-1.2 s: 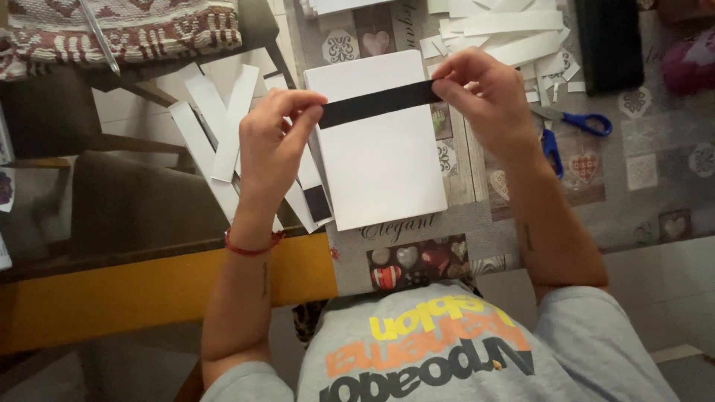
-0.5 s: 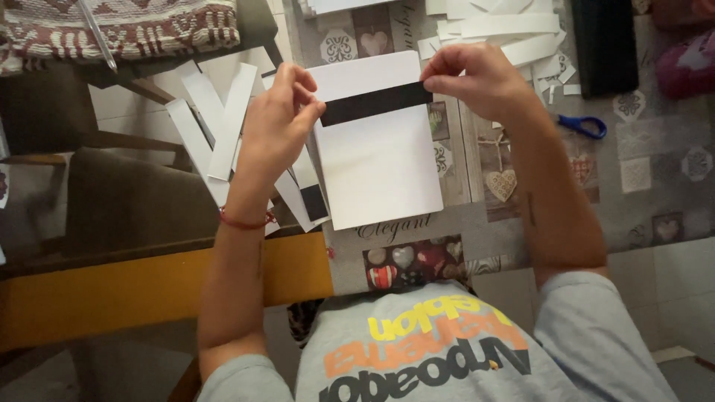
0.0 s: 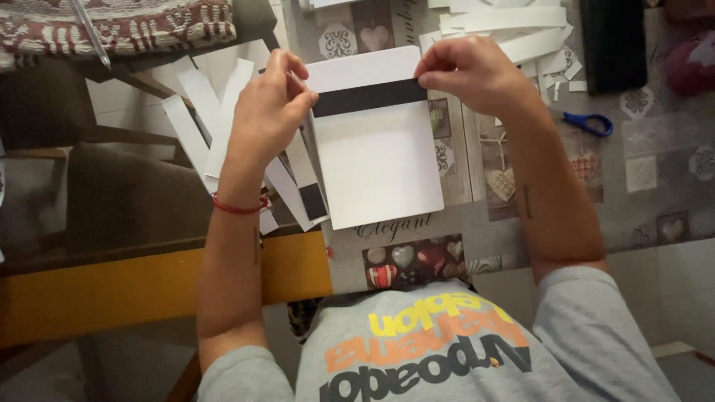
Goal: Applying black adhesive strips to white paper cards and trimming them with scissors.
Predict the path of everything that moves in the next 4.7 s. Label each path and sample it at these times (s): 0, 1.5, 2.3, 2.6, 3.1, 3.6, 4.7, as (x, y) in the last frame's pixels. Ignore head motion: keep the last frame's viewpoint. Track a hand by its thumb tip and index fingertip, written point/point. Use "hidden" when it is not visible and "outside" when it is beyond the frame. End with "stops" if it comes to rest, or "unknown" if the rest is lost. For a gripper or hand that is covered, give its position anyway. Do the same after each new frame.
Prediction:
right hand: (421, 81)/(419, 82) (422, 82)/(419, 83) (424, 82)/(420, 83) (422, 83)/(419, 83) (421, 81)/(419, 83) (418, 80)/(423, 75) (434, 77)/(420, 65)

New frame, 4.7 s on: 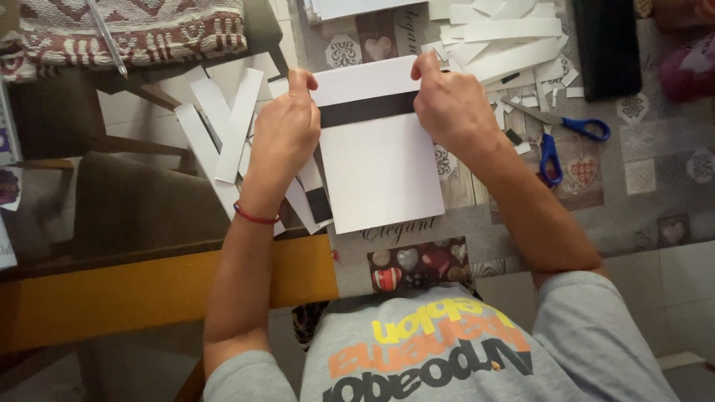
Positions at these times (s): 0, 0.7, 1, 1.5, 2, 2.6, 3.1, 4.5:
black adhesive strip: (369, 109) (373, 109) (372, 108) (374, 113) (374, 113) (373, 133) hidden hidden
white paper card: (377, 144) (377, 144) (377, 144) (377, 144) (377, 144) (382, 150) (435, 9) outside
left hand: (306, 103)/(312, 91) (364, 149)/(361, 106) (368, 156)/(343, 106) (367, 158)/(314, 103) (339, 136)/(308, 92) (305, 120)/(305, 101) (293, 117)/(287, 93) (301, 121)/(289, 96)
right hand: (434, 86)/(421, 75) (362, 164)/(374, 106) (370, 161)/(394, 98) (386, 185)/(407, 110) (397, 231)/(389, 185) (410, 220)/(420, 218) (462, 49)/(454, 47) outside

